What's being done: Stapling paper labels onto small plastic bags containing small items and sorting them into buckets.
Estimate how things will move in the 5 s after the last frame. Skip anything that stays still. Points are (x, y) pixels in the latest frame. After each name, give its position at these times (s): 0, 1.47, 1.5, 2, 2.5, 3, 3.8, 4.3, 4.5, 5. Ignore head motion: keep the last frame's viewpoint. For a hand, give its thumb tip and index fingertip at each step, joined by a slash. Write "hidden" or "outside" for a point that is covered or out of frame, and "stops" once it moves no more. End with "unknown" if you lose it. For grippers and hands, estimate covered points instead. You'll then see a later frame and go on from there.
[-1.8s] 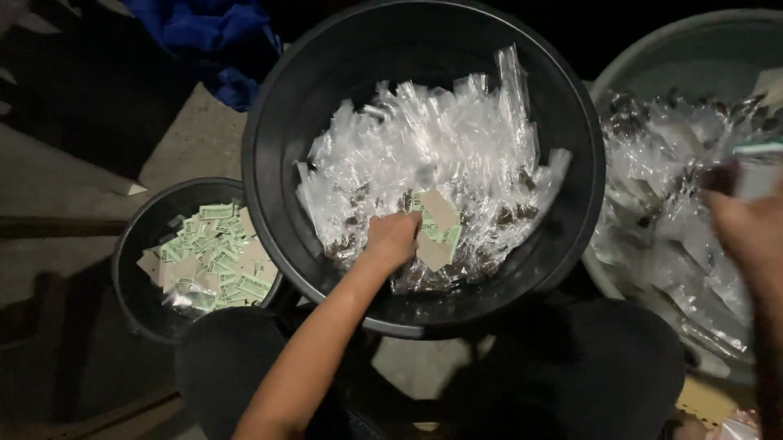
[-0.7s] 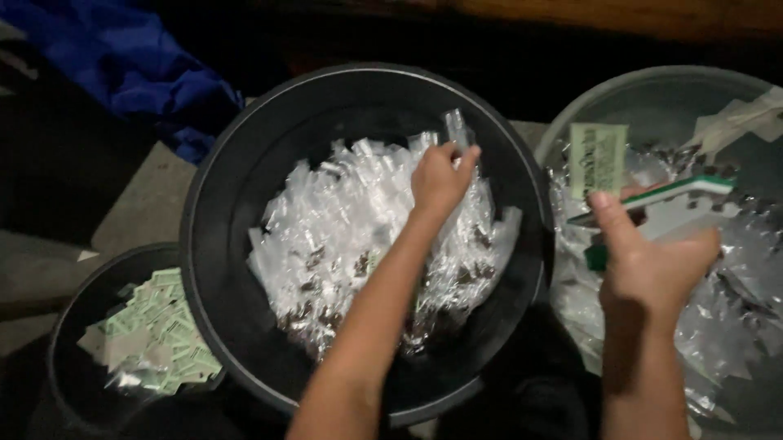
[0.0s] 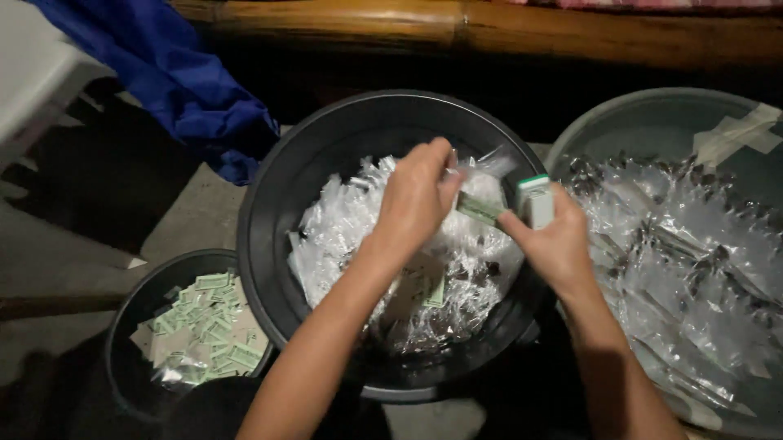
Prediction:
green and white stapler: (536, 203) (524, 203) (530, 204) (652, 198) (650, 197) (558, 202) (565, 217) (506, 204) (584, 194) (685, 208)
green paper label: (480, 209) (476, 236) (476, 234) (576, 173) (572, 178) (502, 206) (475, 228) (471, 253) (486, 200) (641, 158)
small clear bag of dark items: (487, 189) (479, 274) (479, 274) (533, 205) (542, 212) (505, 243) (480, 271) (477, 292) (479, 252) (588, 174)
small clear bag of dark items: hidden hidden hidden hidden (456, 205) (485, 233) (472, 268) (470, 294) (468, 255) (584, 181)
left hand: (462, 178)/(449, 176) (480, 255)/(475, 229) (479, 253)/(474, 228) (462, 189)/(459, 193) (464, 197)/(457, 202) (483, 240)/(468, 235) (456, 239)/(449, 224) (475, 260)/(471, 249) (467, 209)/(469, 194) (472, 180)/(465, 188)
right hand: (502, 216)/(521, 203) (508, 172)/(507, 197) (506, 172)/(505, 195) (598, 182)/(645, 188) (601, 182)/(648, 187) (509, 216)/(533, 203) (514, 209)/(538, 203) (494, 184)/(497, 202) (538, 185)/(549, 180) (645, 186)/(733, 174)

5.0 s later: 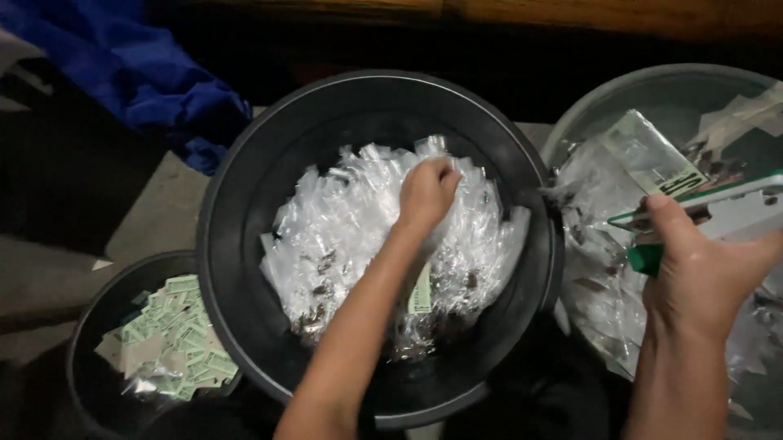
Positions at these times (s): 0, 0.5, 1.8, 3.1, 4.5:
green and white stapler: (703, 216) (667, 207) (540, 235) (506, 235) (519, 231)
green paper label: (655, 156) (595, 168) (463, 245) (464, 291) (431, 255)
small clear bag of dark items: (593, 177) (534, 209) (443, 310) (469, 349) (425, 306)
small clear bag of dark items: (587, 181) (524, 213) (434, 310) (464, 350) (420, 309)
small clear bag of dark items: hidden (437, 199) (418, 303) (464, 347) (436, 311)
left hand: (461, 173)/(453, 182) (443, 187)/(438, 203) (462, 262)/(460, 244) (476, 307)/(466, 291) (430, 271)/(419, 258)
right hand: (657, 189)/(765, 179) (610, 198)/(653, 192) (478, 249)/(506, 227) (488, 210)/(492, 240) (517, 200)/(511, 214)

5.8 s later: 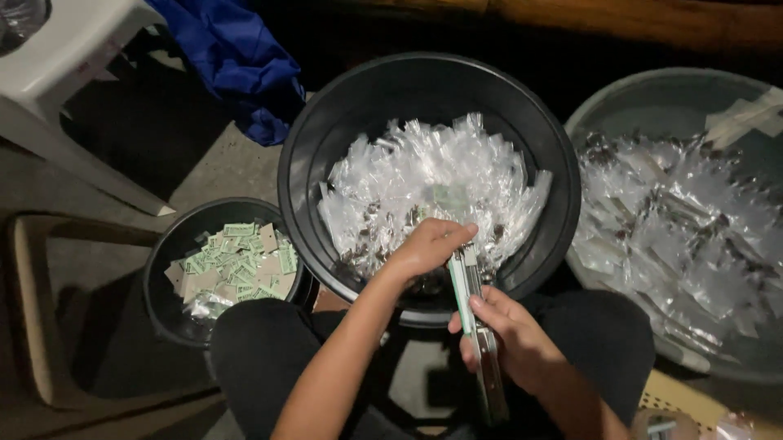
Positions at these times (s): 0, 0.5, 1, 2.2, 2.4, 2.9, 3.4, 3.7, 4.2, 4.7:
green and white stapler: (477, 328) (497, 348) (422, 346) (446, 369) (442, 369) (460, 350) (453, 353) stops
left hand: (475, 228)/(453, 249) (502, 309)/(505, 313) (426, 312)/(430, 327) (455, 341)/(455, 354) (453, 338)/(452, 350) (472, 328)/(473, 324) (466, 327)/(466, 331) (466, 330)/(467, 333) (461, 325)/(463, 332) (461, 325)/(461, 333)
right hand: (470, 299)/(465, 308) (491, 348)/(488, 328) outside (645, 437)/(649, 433) (659, 437)/(660, 436) outside/(705, 437) outside outside outside/(663, 434) outside/(659, 439)

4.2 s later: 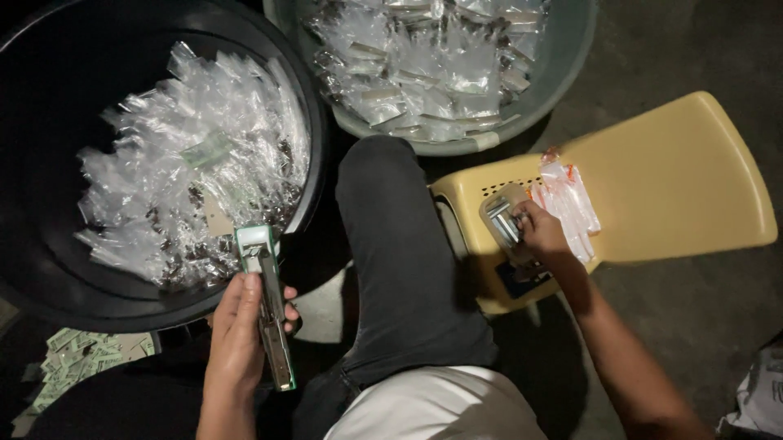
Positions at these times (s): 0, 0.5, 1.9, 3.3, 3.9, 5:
green and white stapler: (266, 306) (265, 307) (287, 305) (271, 298) (278, 295) (208, 282)
strip of staples: (516, 220) (522, 226) (302, 231) (273, 237) (284, 231) (262, 238)
left hand: (254, 277)/(272, 278) (256, 277)/(271, 279) (295, 281)/(296, 259) (272, 276)/(276, 251) (280, 273)/(283, 251) (222, 267)/(193, 221)
right hand: (525, 219)/(514, 214) (533, 217)/(518, 219) (305, 245)/(279, 219) (282, 239)/(271, 218) (292, 241)/(283, 211) (260, 249)/(252, 227)

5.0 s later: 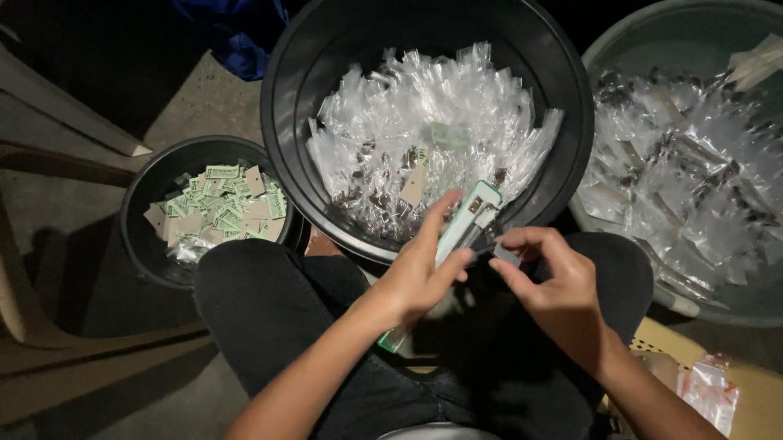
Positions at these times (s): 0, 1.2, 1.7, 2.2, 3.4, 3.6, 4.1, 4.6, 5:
green and white stapler: (447, 257) (459, 242) (459, 245) (443, 235) (442, 255) (443, 270) (441, 279) (438, 287) (524, 181)
strip of staples: (507, 255) (492, 268) (493, 275) (493, 273) (511, 219) (490, 240) (489, 248) hidden hidden
left hand: (470, 256)/(475, 204) (470, 267)/(477, 240) (487, 268)/(475, 257) (471, 246)/(463, 233) (473, 235)/(476, 202) (474, 255)/(492, 209) (475, 266)/(492, 222) (472, 265)/(490, 226) (517, 200)/(537, 140)
right hand: (493, 261)/(509, 242) (490, 277)/(495, 261) (495, 286)/(498, 269) (497, 286)/(503, 266) (528, 229)/(522, 225) (520, 238)/(506, 236) (514, 258)/(503, 249) (504, 253)/(492, 238) (496, 209)/(480, 200)

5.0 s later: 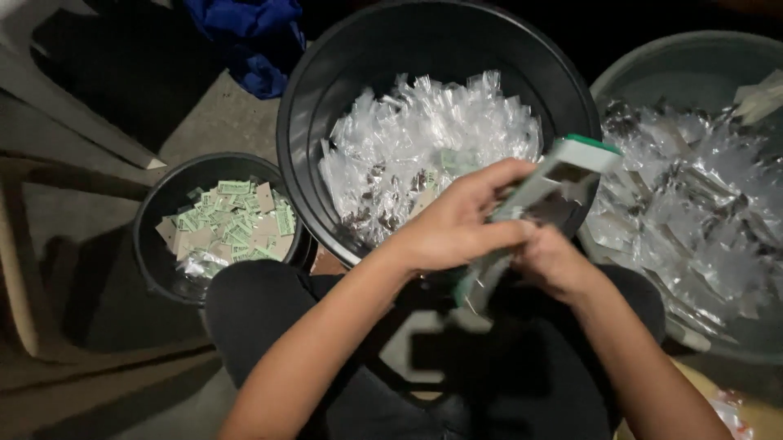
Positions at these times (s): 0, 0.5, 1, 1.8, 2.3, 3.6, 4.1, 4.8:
green and white stapler: (532, 214) (615, 139) (624, 134) (573, 137) (580, 143) (546, 132) (601, 130) (514, 187)
green paper label: (456, 161) (461, 159) (463, 157) (497, 129) (523, 145) (496, 168) (477, 169) (486, 160)
small clear bag of dark items: hidden hidden (460, 197) (487, 181) (499, 198) (486, 207) (473, 215) (481, 205)
small clear bag of dark items: hidden hidden (455, 199) (481, 183) (492, 201) (482, 210) (467, 217) (478, 209)
small clear bag of dark items: hidden hidden (466, 200) (492, 181) (502, 195) (489, 207) (478, 215) (484, 205)
left hand: (526, 234)/(545, 177) (533, 135)/(543, 77) (461, 165)/(453, 155) (499, 141)/(493, 131) (503, 142)/(530, 128) (498, 183)/(492, 172) (476, 186)/(463, 170) (482, 198)/(467, 168)
right hand: (503, 239)/(487, 229) (673, 116)/(624, 83) (645, 100)/(625, 89) (530, 147)/(549, 126) (530, 150)/(556, 126) (528, 105)/(534, 127) (590, 93)/(573, 115) (489, 186)/(510, 171)

